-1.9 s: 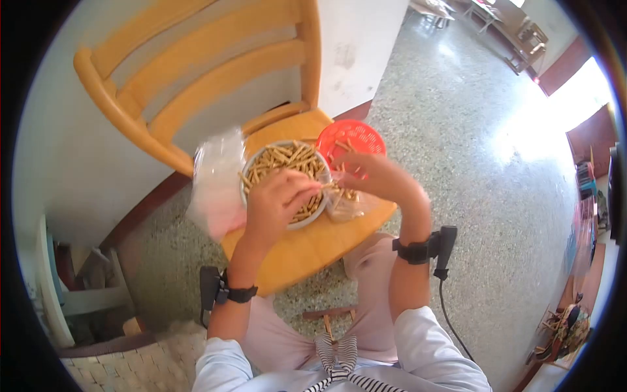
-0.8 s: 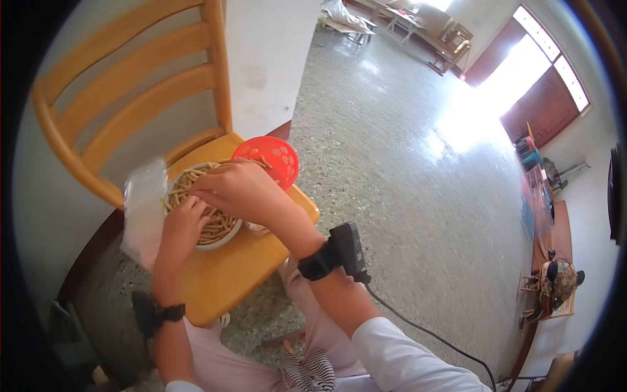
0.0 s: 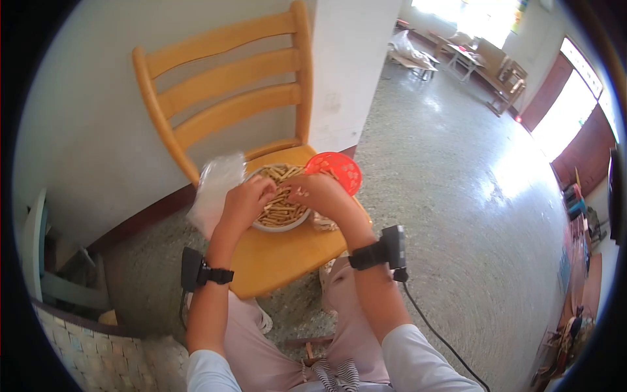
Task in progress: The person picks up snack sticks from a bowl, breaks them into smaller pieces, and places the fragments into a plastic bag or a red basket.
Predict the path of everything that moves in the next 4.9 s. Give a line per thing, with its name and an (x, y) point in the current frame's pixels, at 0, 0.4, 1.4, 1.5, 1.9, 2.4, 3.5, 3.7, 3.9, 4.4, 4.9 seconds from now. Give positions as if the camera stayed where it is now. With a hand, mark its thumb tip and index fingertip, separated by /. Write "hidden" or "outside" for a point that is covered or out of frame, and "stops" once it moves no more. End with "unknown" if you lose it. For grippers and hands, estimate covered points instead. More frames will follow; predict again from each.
tan snack stick: hidden (266, 174) (261, 166) (265, 168) (257, 173) (278, 166) hidden hidden hidden hidden hidden
tan snack stick: hidden hidden hidden hidden hidden hidden hidden hidden (278, 181) (272, 159) (270, 163)
left hand: (271, 197)/(269, 192) (267, 183)/(263, 178) (259, 174)/(258, 163) (262, 178)/(260, 166) (263, 180)/(261, 167) (270, 172)/(269, 164) (275, 204)/(276, 194) (275, 202)/(275, 193) (276, 190)/(275, 181) (274, 166)/(271, 160) (271, 166)/(270, 155)
right hand: (291, 198)/(284, 191) (269, 178)/(272, 167) (273, 172)/(277, 164) (273, 171)/(276, 163) (262, 178)/(263, 168) (289, 158)/(291, 151) (290, 153)/(291, 153) (286, 155)/(289, 153) (288, 161)/(290, 159) (275, 163)/(273, 154) (271, 165)/(270, 157)

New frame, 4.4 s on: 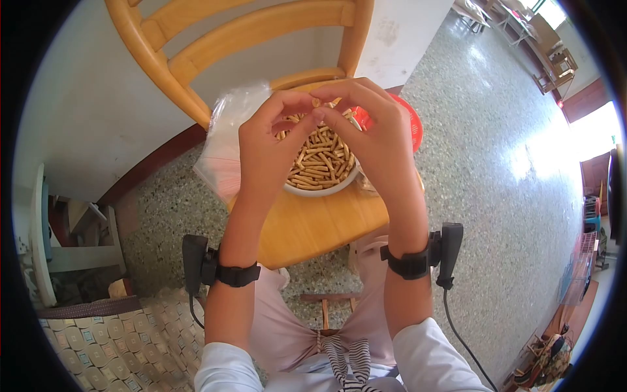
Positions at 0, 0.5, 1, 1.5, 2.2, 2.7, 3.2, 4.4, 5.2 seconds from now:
clear zip bag with snack sticks: (366, 183) (366, 183) (366, 183) (377, 171) (380, 180) stops
tan snack stick: (316, 104) (314, 111) (323, 110) (365, 137) hidden hidden hidden hidden hidden
tan snack stick: hidden hidden hidden hidden hidden hidden hidden (339, 124) (342, 112)
left hand: (318, 115)/(313, 104) (314, 114)/(313, 97) (323, 121)/(316, 103) (354, 136)/(352, 127) (319, 153)/(314, 141) (313, 177)/(314, 166) (312, 178)/(313, 167) (338, 134)/(335, 120) (340, 120)/(336, 113)
right hand: (323, 112)/(321, 96) (318, 118)/(317, 104) (325, 131)/(327, 120) (378, 150)/(380, 120) (378, 137)/(374, 128) (358, 135)/(357, 131) (338, 145)/(340, 131) (331, 132)/(329, 116) (348, 119)/(348, 107)

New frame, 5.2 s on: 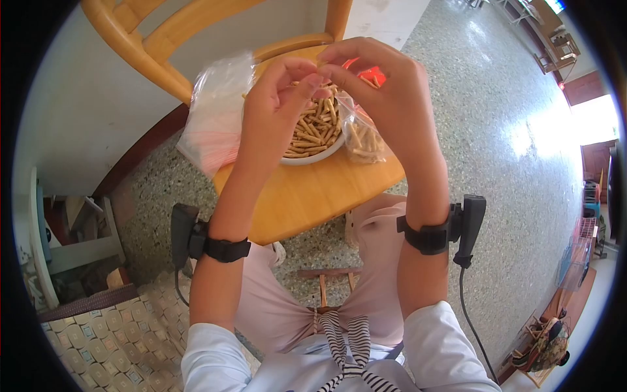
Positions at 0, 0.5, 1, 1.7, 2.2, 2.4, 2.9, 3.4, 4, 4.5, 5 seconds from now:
tan snack stick: (321, 68) (341, 86) hidden hidden hidden hidden hidden hidden hidden hidden hidden
tan snack stick: hidden hidden hidden hidden hidden hidden (322, 86) (332, 83) (328, 72) (352, 97) hidden
left hand: (320, 77)/(317, 71) (331, 90)/(335, 78) (334, 100)/(342, 84) (304, 142)/(321, 123) (311, 112)/(311, 104) (309, 111)/(312, 103) (322, 95)/(314, 73) (331, 93)/(323, 78) (317, 84)/(312, 72) (334, 105)/(331, 93) (350, 115)/(361, 106)
right hand: (327, 73)/(327, 61) (373, 106)/(374, 95) (377, 93)/(374, 91) (332, 90)/(336, 89) (335, 92)/(336, 92) (335, 94)/(339, 87) (343, 102)/(336, 81) (336, 93)/(325, 76) (328, 85)/(328, 75) (366, 101)/(364, 100) (369, 81)/(366, 83)

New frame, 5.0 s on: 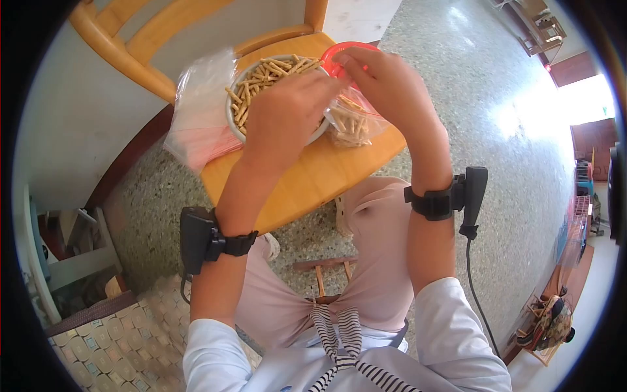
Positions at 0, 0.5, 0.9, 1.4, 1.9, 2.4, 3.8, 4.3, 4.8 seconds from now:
tan snack stick: hidden hidden hidden hidden (276, 71) (291, 66) hidden hidden hidden
left hand: (330, 98)/(340, 89) (297, 137)/(302, 127) (294, 129)/(299, 123) (295, 105)/(293, 96) (282, 74)/(281, 62) (290, 68)/(284, 58) (304, 116)/(309, 104) (282, 106)/(299, 75) (313, 94)/(316, 73)
right hand: (347, 64)/(345, 67) (333, 34)/(334, 39) (328, 35)/(328, 38) (307, 63)/(311, 66) (284, 78)/(283, 67) (286, 78)/(288, 66) (368, 87)/(358, 74) (350, 88)/(348, 76) (317, 92)/(319, 80)

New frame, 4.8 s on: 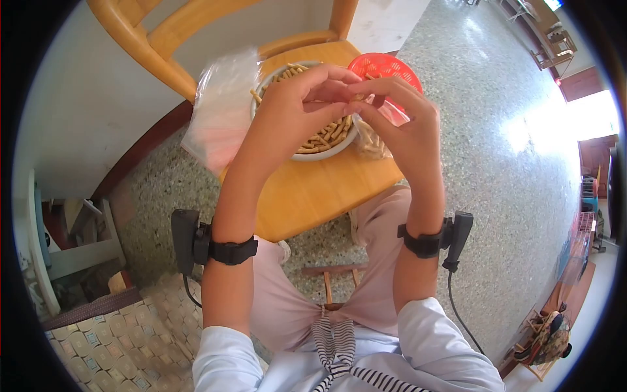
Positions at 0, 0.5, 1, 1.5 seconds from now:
tan snack stick: (357, 98) (364, 100) (370, 104) (386, 113)
left hand: (350, 108)/(353, 87) (347, 106)/(345, 94) (370, 115)/(366, 103) (381, 119)/(380, 107)
right hand: (355, 107)/(357, 95) (372, 111)/(373, 97) (372, 115)/(376, 95) (394, 117)/(397, 113)

